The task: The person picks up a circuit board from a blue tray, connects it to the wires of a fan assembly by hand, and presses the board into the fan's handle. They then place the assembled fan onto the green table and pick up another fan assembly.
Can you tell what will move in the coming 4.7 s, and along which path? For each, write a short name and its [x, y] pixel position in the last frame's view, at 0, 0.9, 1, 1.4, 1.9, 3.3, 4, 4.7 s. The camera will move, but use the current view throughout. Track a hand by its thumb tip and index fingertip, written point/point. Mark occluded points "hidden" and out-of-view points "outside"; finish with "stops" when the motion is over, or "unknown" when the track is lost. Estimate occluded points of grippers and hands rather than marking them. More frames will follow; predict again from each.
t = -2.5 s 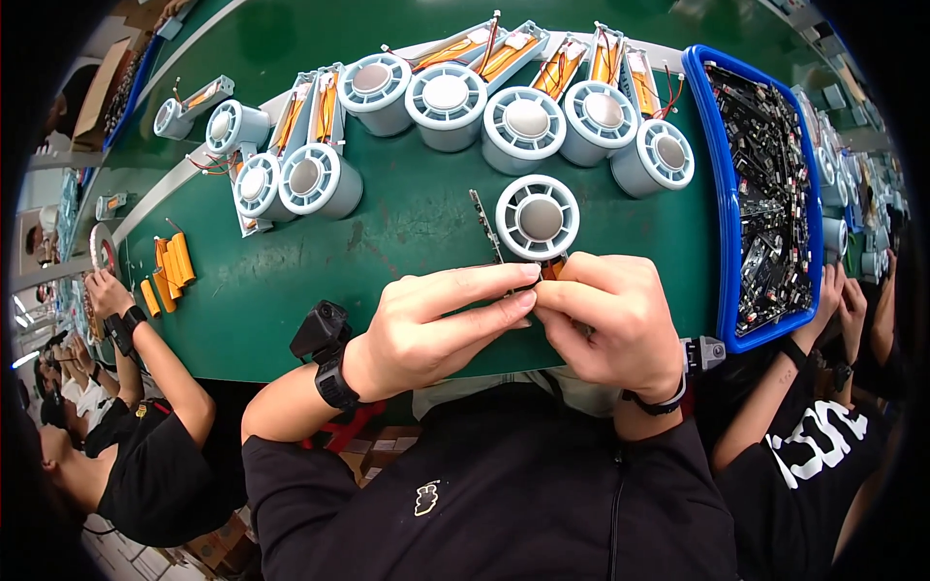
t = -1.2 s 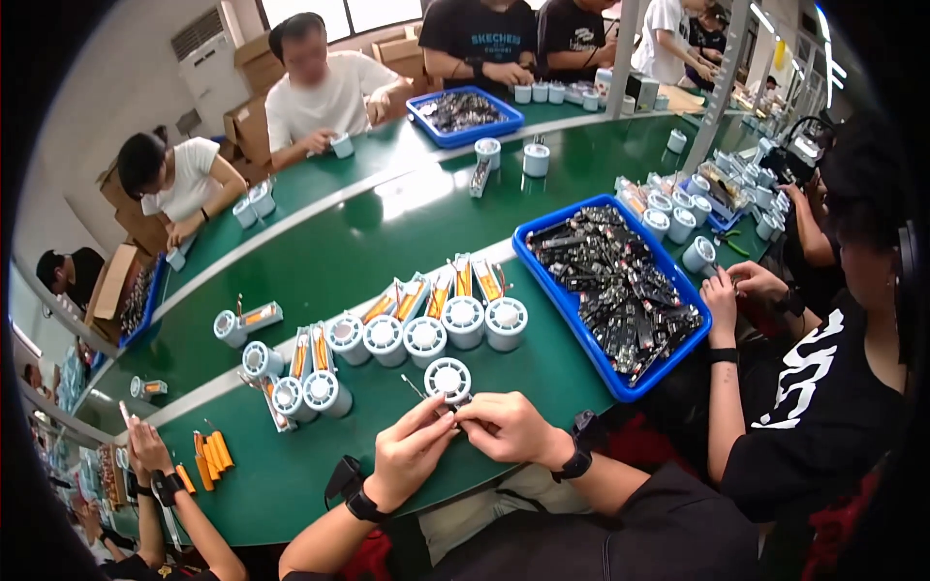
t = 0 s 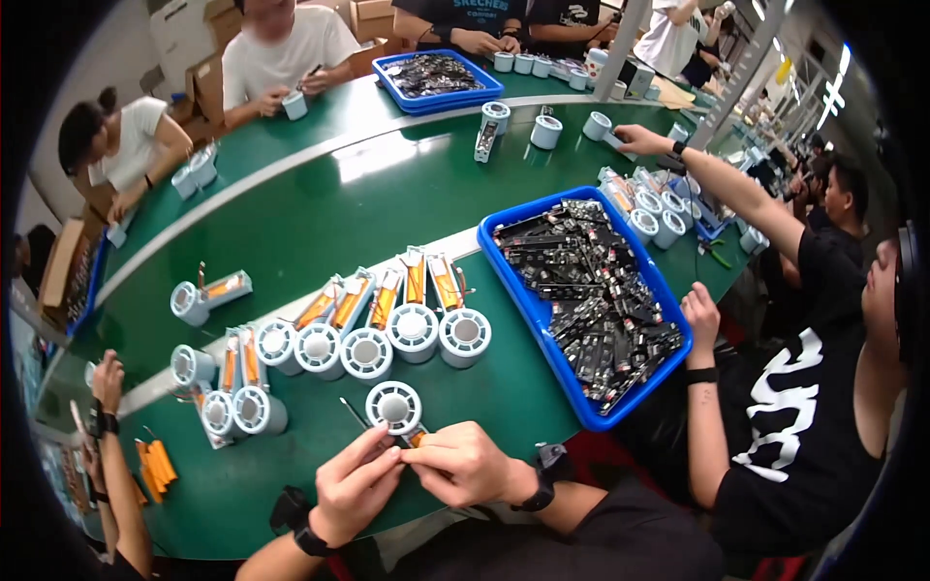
light blue handheld fan assembly: [398, 417] [398, 417] [398, 417] [419, 431] [439, 441] [427, 427] [416, 426] [413, 423]
narrow black circuit board: [359, 418] [393, 451] [394, 461] [460, 436] hidden hidden [440, 429] [452, 428]
left hand: [399, 462]/[396, 448] [395, 452]/[394, 434] [407, 461]/[399, 432] [425, 444]/[433, 409] [429, 436]/[428, 427] [419, 427]/[428, 414] [406, 434]/[411, 427] [406, 439]/[409, 423]
right hand: [418, 461]/[400, 454] [463, 444]/[457, 433] [462, 464]/[457, 453] [442, 450]/[453, 445] [451, 439]/[481, 431] unknown

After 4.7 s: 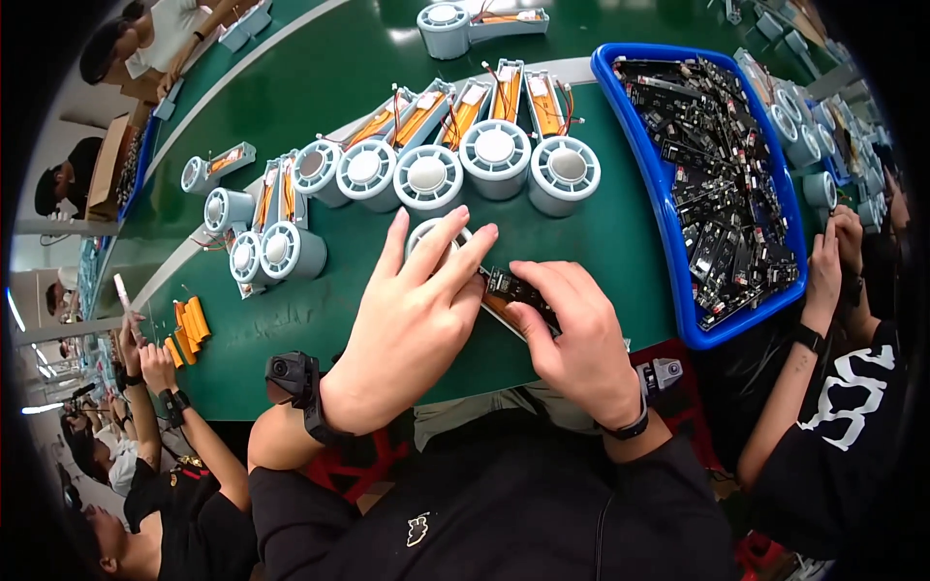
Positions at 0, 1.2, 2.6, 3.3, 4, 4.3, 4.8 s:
light blue handheld fan assembly: [472, 279] [481, 269] [472, 287] [368, 8] [386, 3] stops
narrow black circuit board: [520, 292] [535, 292] [517, 319] outside outside stops
light blue handheld fan assembly: [211, 168] [211, 168] [211, 168] [211, 168] [373, 68] [352, 49] [502, 292]
left hand: [460, 299]/[468, 278] [470, 281]/[469, 233] [470, 321]/[487, 323] [344, 25]/[348, 27] [355, 49]/[374, 36] [325, 68]/[343, 38] [475, 286]/[507, 276]
right hand: [517, 306]/[519, 263] [530, 310]/[532, 269] [527, 325]/[517, 282] [553, 324]/[524, 276] [526, 328]/[520, 309] [665, 316]/[670, 299] [788, 216]/[795, 217]

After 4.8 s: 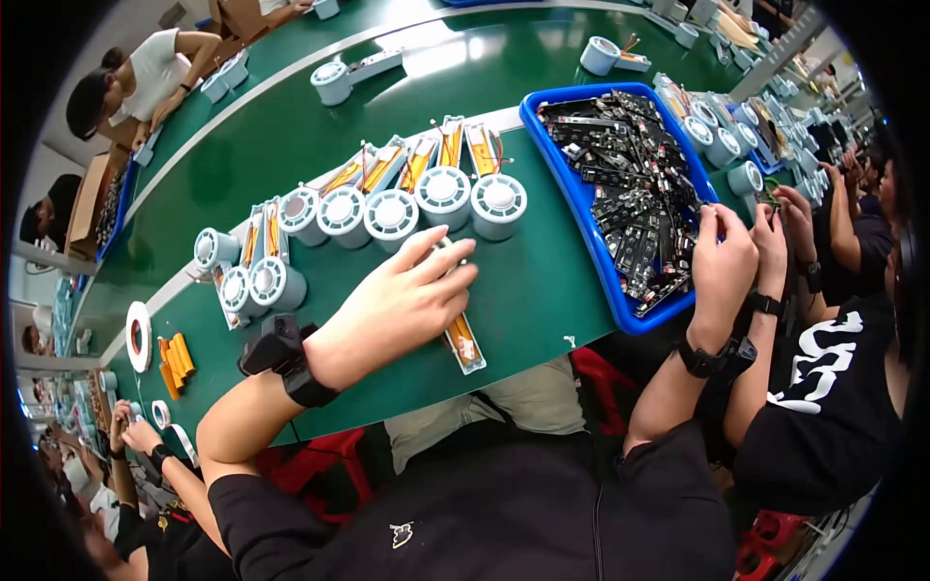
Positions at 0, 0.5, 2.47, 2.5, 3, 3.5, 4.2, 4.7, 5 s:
light blue handheld fan assembly: [453, 308] [434, 273] stops
narrow black circuit board: hidden [470, 358] [401, 310] [401, 311] [428, 320] [436, 324] [388, 309] [417, 313] [419, 319]
left hand: [431, 308]/[457, 297] [422, 378]/[433, 341] [400, 311]/[406, 305] [401, 313]/[409, 308] [430, 325]/[439, 302] [441, 340]/[449, 316] [407, 313]/[407, 285] [427, 337]/[419, 298] [428, 335]/[420, 300]
right hand: [705, 208]/[714, 207] [491, 400]/[480, 358] [417, 316]/[430, 309] [419, 318]/[431, 310] [436, 313]/[433, 305] [441, 330]/[456, 319] [469, 351]/[441, 339] [447, 307]/[434, 292] [445, 314]/[428, 303]

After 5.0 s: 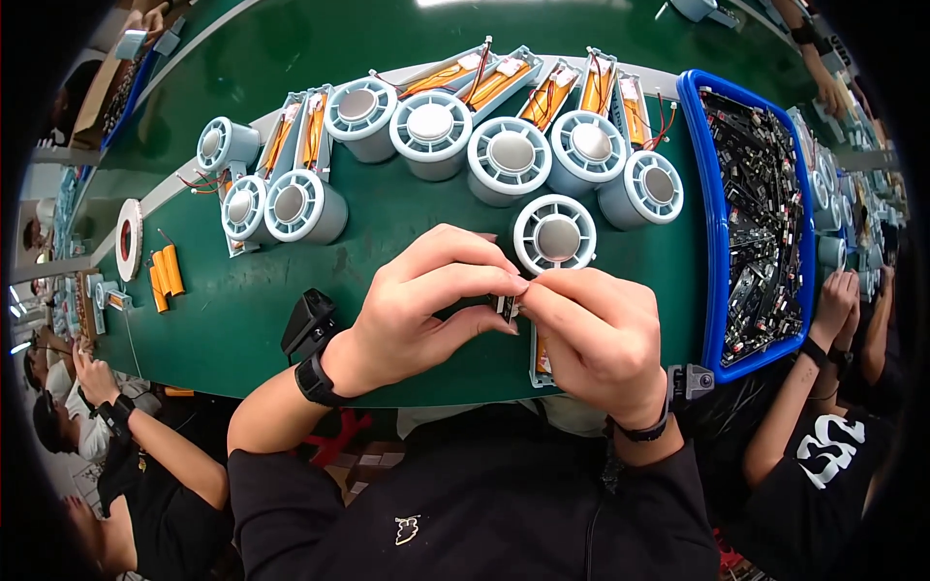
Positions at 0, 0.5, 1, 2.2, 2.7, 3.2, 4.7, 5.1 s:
narrow black circuit board: [504, 302] [515, 323] [511, 319] [522, 334] [525, 333] hidden [497, 236] [496, 232]
left hand: [507, 322]/[519, 282] [514, 339]/[532, 302] [509, 335]/[529, 299] [519, 347]/[540, 308] [519, 339]/[538, 305] [506, 333]/[520, 310] [509, 321]/[526, 287] [504, 322]/[524, 299]
right hand: [540, 303]/[528, 289] [535, 315]/[524, 310] [551, 308]/[529, 303] [532, 321]/[517, 314] [537, 327]/[531, 313] [510, 331]/[513, 307] [552, 310]/[541, 300] [550, 305]/[553, 254]

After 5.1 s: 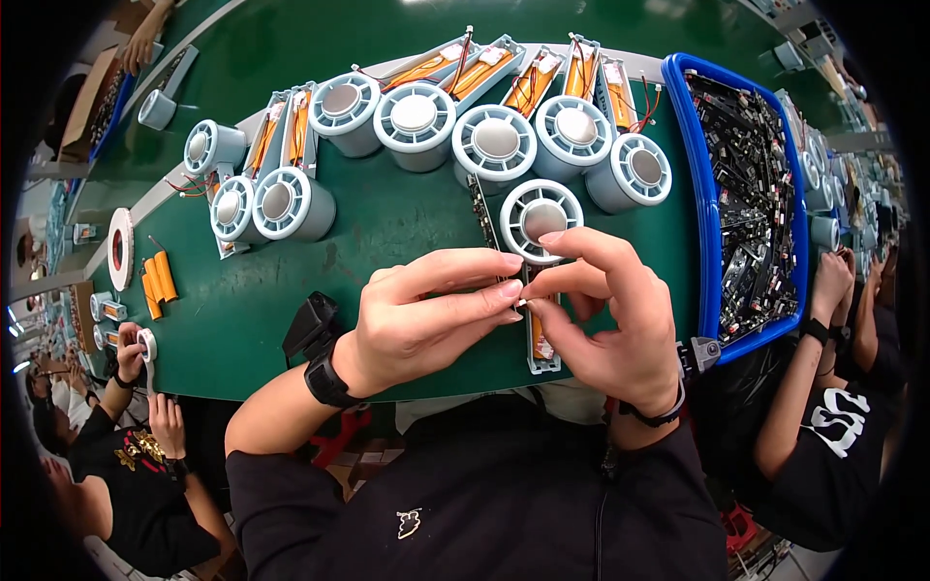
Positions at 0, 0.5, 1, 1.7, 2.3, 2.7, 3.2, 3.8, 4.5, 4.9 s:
light blue handheld fan assembly: [542, 247] [542, 247] [542, 247] [542, 247] [542, 247] [542, 247] [542, 247] [542, 247] [552, 285] [555, 286]
narrow black circuit board: [485, 222] [486, 219] [481, 218] [480, 217] [478, 216] [468, 215] [467, 212] [492, 286] [600, 296] [581, 294]
left hand: [496, 312]/[516, 288] [497, 312]/[519, 290] [498, 309]/[515, 290] [497, 312]/[516, 291] [498, 314]/[516, 293] [491, 306]/[507, 287] [491, 303]/[506, 282] [490, 302]/[503, 257] [554, 318]/[556, 306] [538, 293]/[544, 279]
right hand: [542, 294]/[542, 242] [539, 296]/[556, 231] [535, 294]/[572, 261] [533, 296]/[558, 279] [532, 301]/[561, 281] [532, 297]/[542, 286] [531, 314]/[527, 272] [561, 345]/[564, 306] [608, 302]/[619, 290] [575, 316]/[581, 278]

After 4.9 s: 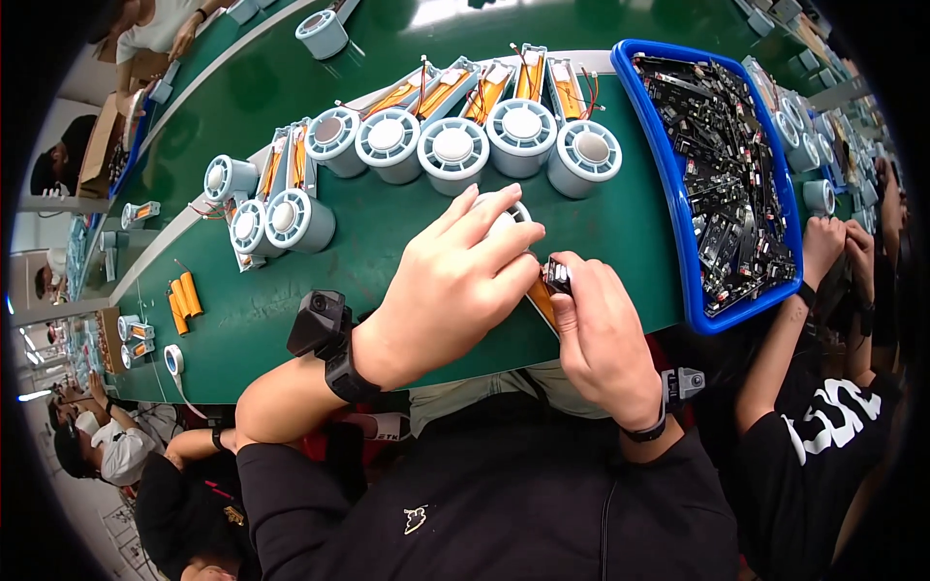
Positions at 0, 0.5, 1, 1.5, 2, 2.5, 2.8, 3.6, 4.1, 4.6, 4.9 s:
light blue handheld fan assembly: [527, 269] [519, 266] [495, 263] [487, 261] [501, 260] [510, 256] [431, 235] [421, 47] [468, 32] stops
narrow black circuit board: [558, 277] [545, 279] [522, 284] [521, 281] [538, 285] [533, 275] [475, 259] [448, 36] [505, 21] stops
left hand: [514, 279]/[517, 264] [508, 276]/[519, 265] [502, 274]/[514, 268] [484, 279]/[504, 263] [495, 287]/[510, 270] [500, 290]/[493, 290] [433, 257]/[424, 273] [391, 34]/[396, 23] [227, 153]/[215, 139] [249, 192]/[240, 139] [216, 207]/[210, 178]
right hand: [556, 298]/[556, 262] [558, 297]/[560, 264] [557, 298]/[557, 263] [557, 291]/[564, 254] [552, 296]/[545, 261] [565, 282]/[549, 261] [597, 313]/[572, 259] [552, 295]/[556, 275] [555, 291]/[554, 271] [550, 297]/[553, 281] [549, 296]/[553, 279]

